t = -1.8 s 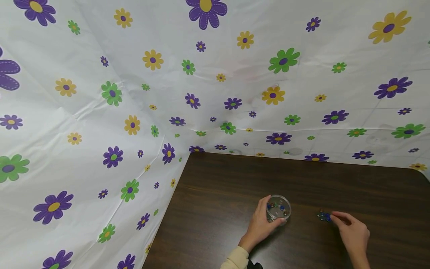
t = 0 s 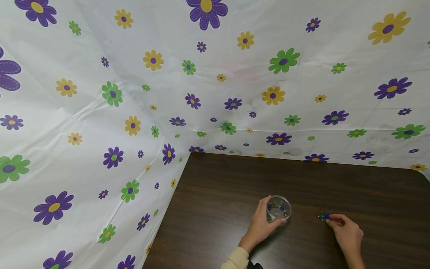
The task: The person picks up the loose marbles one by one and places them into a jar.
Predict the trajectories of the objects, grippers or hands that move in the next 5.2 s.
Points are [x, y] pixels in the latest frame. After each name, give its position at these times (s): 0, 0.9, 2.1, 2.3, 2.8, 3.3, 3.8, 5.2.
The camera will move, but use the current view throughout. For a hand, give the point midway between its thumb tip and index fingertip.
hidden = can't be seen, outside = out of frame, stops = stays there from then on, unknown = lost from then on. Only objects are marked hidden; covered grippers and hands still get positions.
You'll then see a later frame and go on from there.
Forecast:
blue glass marble: [328, 217] [330, 218] [320, 205] [309, 203] [294, 204] [284, 207] stops
right hand: [334, 220] [339, 219] [324, 206] [313, 205] [299, 205] [289, 207] stops

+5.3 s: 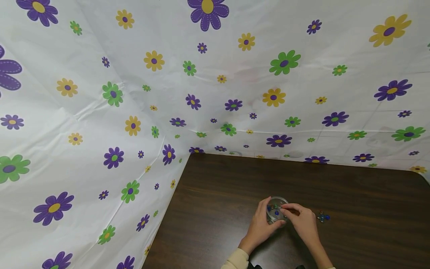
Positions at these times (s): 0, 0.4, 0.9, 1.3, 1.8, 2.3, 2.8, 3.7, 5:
right hand: [286, 209] [285, 209] [288, 207] [309, 203] [330, 208] [339, 216] [339, 216] [334, 215] [335, 213]

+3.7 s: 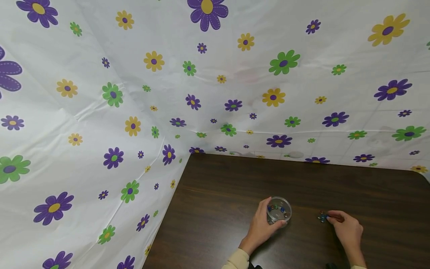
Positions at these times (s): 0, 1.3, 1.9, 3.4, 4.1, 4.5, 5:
blue glass marble: [327, 217] [329, 212] [317, 200] [286, 206] stops
right hand: [334, 216] [336, 213] [323, 200] [290, 206] stops

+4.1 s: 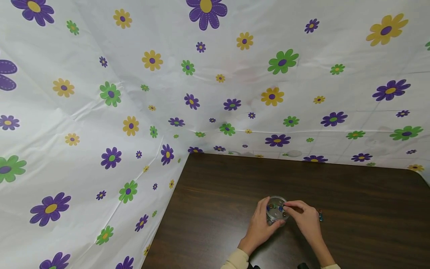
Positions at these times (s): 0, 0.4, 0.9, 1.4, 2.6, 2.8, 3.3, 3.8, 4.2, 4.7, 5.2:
right hand: [288, 206] [287, 206] [287, 206] [287, 206] [314, 205] [321, 207] [330, 216] [329, 219] stops

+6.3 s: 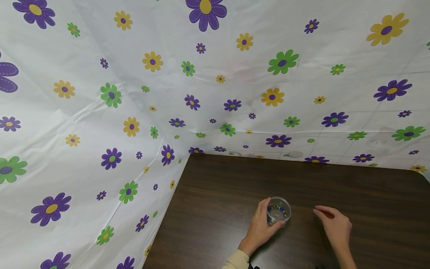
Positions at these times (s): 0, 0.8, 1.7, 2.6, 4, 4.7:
dark green glass marble: [314, 208] [299, 204] [283, 206] [282, 207] hidden hidden
right hand: [320, 210] [303, 205] [288, 208] [287, 208] [292, 205] [303, 205]

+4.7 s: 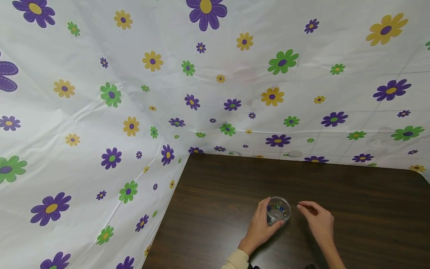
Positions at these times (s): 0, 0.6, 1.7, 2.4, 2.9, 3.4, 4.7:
right hand: [303, 205] [312, 209] [325, 217] [324, 218] [323, 218] [319, 218] [318, 215]

